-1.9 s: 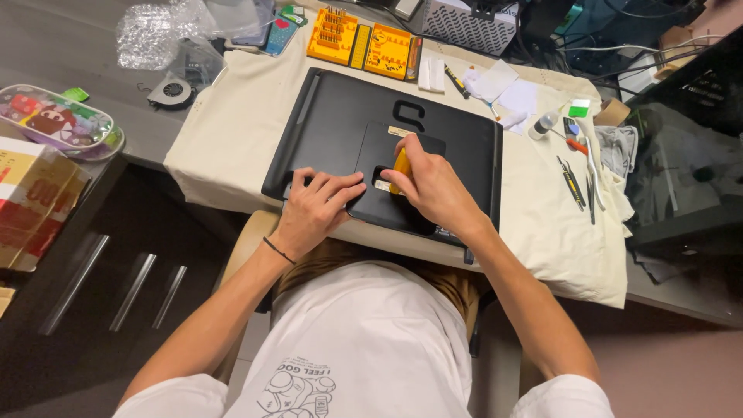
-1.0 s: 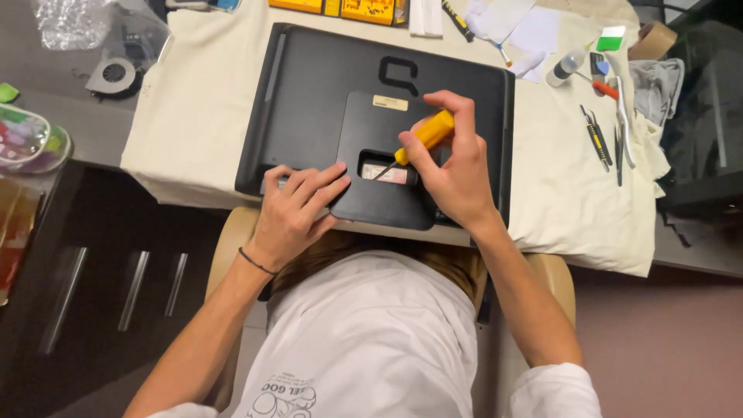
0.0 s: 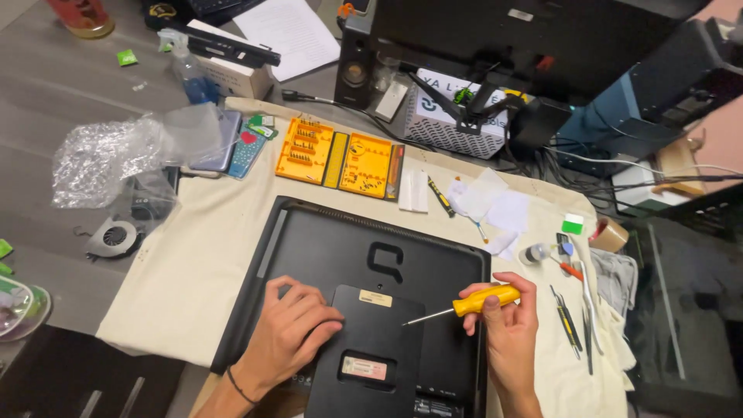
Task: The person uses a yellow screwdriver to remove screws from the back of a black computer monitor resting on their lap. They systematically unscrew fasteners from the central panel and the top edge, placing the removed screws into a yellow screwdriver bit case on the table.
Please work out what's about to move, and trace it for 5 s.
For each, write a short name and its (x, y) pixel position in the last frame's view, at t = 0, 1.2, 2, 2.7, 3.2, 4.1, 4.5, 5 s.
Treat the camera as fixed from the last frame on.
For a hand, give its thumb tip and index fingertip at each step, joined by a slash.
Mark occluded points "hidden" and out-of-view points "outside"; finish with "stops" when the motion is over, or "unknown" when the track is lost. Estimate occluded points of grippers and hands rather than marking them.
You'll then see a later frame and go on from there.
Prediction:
yellow screwdriver: (470, 304) (425, 199) (418, 202) (432, 197) (417, 197) (388, 152) (401, 160) (422, 284)
black computer monitor: (362, 319) (362, 298) stops
left hand: (340, 318)/(337, 322) (351, 283)/(347, 281) (352, 284)/(347, 279) (353, 281)/(347, 279) (353, 280)/(348, 281) (353, 280)/(348, 280) (350, 281)/(348, 280) (334, 274)/(344, 249)
right hand: (492, 293)/(497, 280) (425, 201)/(435, 196) (416, 203)/(430, 199) (430, 200)/(443, 197) (414, 203)/(426, 200) (388, 154)/(398, 150) (403, 159)/(414, 158) (426, 297)/(447, 282)

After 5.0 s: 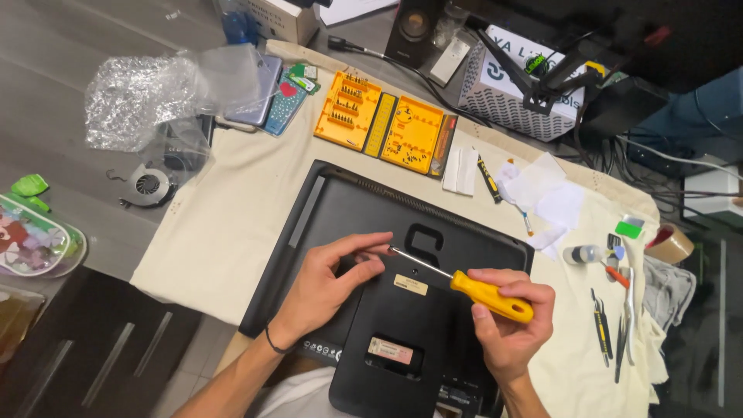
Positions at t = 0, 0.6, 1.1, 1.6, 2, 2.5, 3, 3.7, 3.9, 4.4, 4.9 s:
yellow screwdriver: (474, 289) (490, 342) (511, 349) (543, 402) outside (516, 382) (491, 278) (458, 265) (454, 268) (442, 262) (440, 272)
small black screw: (392, 247) (399, 294) (418, 317) (445, 361) (446, 402) (422, 350) (433, 263) (417, 252) (417, 253) hidden hidden
left hand: (379, 264)/(392, 238) (395, 301)/(401, 293) (405, 319)/(412, 319) (438, 362)/(444, 360) (443, 410)/(449, 409) (415, 356)/(418, 355) (375, 241)/(376, 237) (380, 236)/(374, 231) stops
right hand: (477, 304)/(503, 292) (494, 360)/(525, 347) (522, 360)/(554, 352) (556, 416)/(585, 405) outside (530, 395)/(565, 375) (492, 274)/(524, 266) (450, 265)/(471, 252) (442, 269)/(462, 255) (428, 261)/(438, 233) (442, 282)/(418, 258)

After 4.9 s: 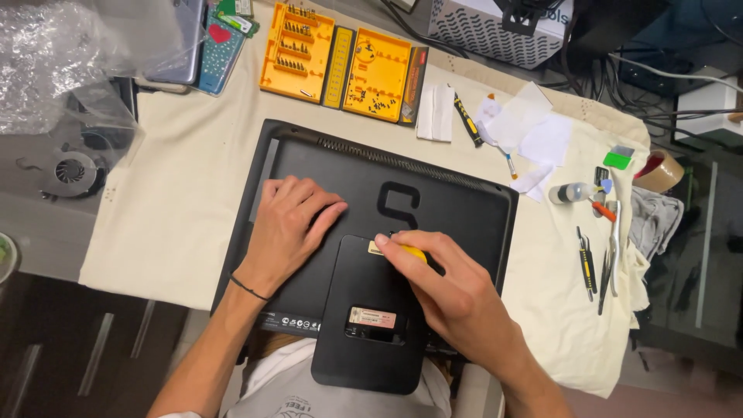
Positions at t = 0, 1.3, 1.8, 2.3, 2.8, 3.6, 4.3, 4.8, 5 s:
yellow screwdriver: (409, 253) (425, 226) (422, 235) (419, 235) (416, 232) (421, 234) (420, 245) (403, 216) (401, 215)
left hand: (342, 204)/(339, 206) (314, 187)/(332, 177) (326, 196)/(337, 192) (335, 202)/(342, 198) (320, 214)/(339, 204) (316, 206)/(335, 203) (307, 202)/(329, 192) (326, 214)/(334, 207) (330, 212)/(330, 210)
right hand: (411, 263)/(381, 241) (423, 233)/(446, 220) (429, 244)/(442, 233) (420, 243)/(433, 234) (417, 247)/(432, 239) (412, 243)/(434, 236) (411, 250)/(449, 240) (409, 220)/(429, 205) (406, 221)/(427, 204)

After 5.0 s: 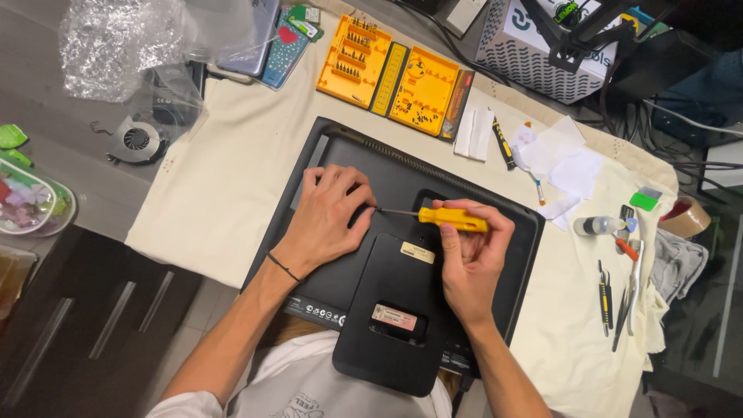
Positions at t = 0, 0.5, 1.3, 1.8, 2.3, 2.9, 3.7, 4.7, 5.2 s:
yellow screwdriver: (441, 217) (443, 218) (369, 91) (355, 91) (346, 89) (340, 92) (341, 100) (360, 92) (362, 105)
small black screw: (378, 209) (375, 204) (336, 118) hidden hidden hidden hidden hidden hidden
left hand: (369, 208)/(369, 206) (368, 201)/(367, 201) (369, 195)/(368, 182) (368, 193)/(367, 181) (368, 193)/(368, 181) (367, 192)/(366, 184) (370, 195)/(368, 189) (332, 89)/(342, 84) (331, 91)/(339, 84)
right hand: (445, 223)/(469, 209) (451, 224)/(475, 218) (371, 97)/(370, 58) (348, 100)/(346, 63) (327, 92)/(324, 66) (333, 101)/(322, 66) (328, 106)/(332, 81) (370, 110)/(379, 84) (356, 120)/(372, 110)

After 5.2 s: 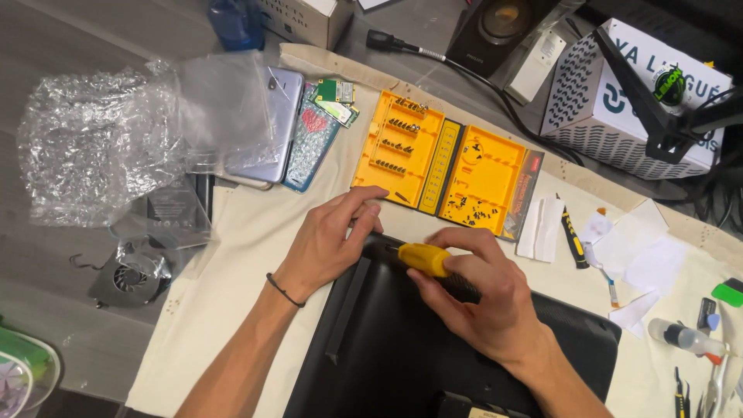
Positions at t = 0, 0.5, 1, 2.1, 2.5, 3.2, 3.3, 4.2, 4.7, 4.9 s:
yellow screwdriver: (423, 258) (432, 250) (517, 268) (622, 316) (621, 312) (622, 318) (622, 323) (636, 226) (556, 173) (565, 177)
black computer monitor: (455, 360) (455, 360) (455, 360) (434, 378) (433, 376) (439, 378) (443, 379) (448, 397) (459, 398) (459, 398)
left hand: (373, 213)/(381, 196) (379, 227)/(375, 225) (377, 228)/(374, 230) (433, 254)/(383, 250) (417, 254)/(394, 255) (415, 248)/(392, 243) (405, 249)/(390, 245) (435, 269)/(416, 259) (520, 302)/(500, 290) (520, 313)/(507, 303)
right hand: (416, 277)/(438, 269) (429, 266)/(456, 244) (524, 271)/(526, 245) (599, 318)/(597, 322) (590, 312)/(583, 317) (598, 323)/(600, 326) (600, 327)/(608, 336) (620, 204)/(617, 203) (542, 163)/(540, 158) (556, 166)/(549, 160)

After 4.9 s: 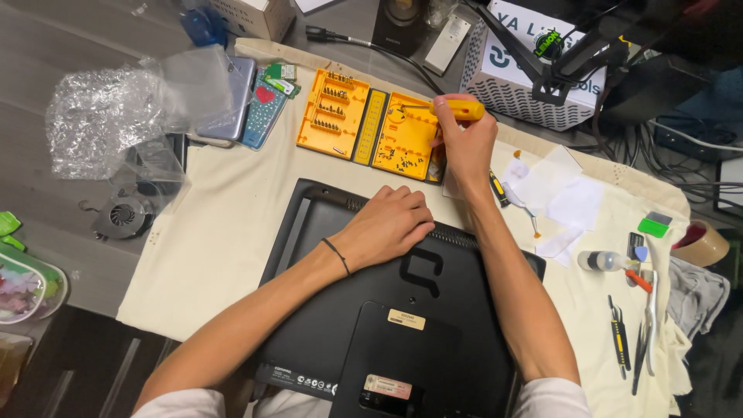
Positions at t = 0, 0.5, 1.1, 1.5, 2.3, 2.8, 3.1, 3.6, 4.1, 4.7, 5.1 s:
yellow screwdriver: (450, 109) (498, 215) (521, 318) (525, 345) outside outside outside (614, 289) (584, 262) (578, 259) (574, 259)
small black screw: (401, 106) (409, 196) (426, 278) (429, 306) (553, 350) (611, 413) (595, 379) (555, 269) (539, 258) stops
left hand: (431, 224)/(427, 224) (373, 196)/(397, 189) (421, 276)/(425, 258) (424, 309)/(431, 293) (329, 251)/(339, 243) (409, 267)/(417, 263) (410, 254)/(416, 247) (435, 239)/(444, 192) (431, 239)/(436, 191) (432, 242)/(439, 197) (432, 242)/(440, 201)
right hand: (437, 98)/(440, 100) (502, 203)/(482, 194) (513, 316)/(496, 291) (507, 341)/(501, 320) outside/(693, 403) outside outside (606, 275)/(635, 275) (571, 253)/(596, 248) (563, 258)/(589, 245) (558, 266)/(583, 246)

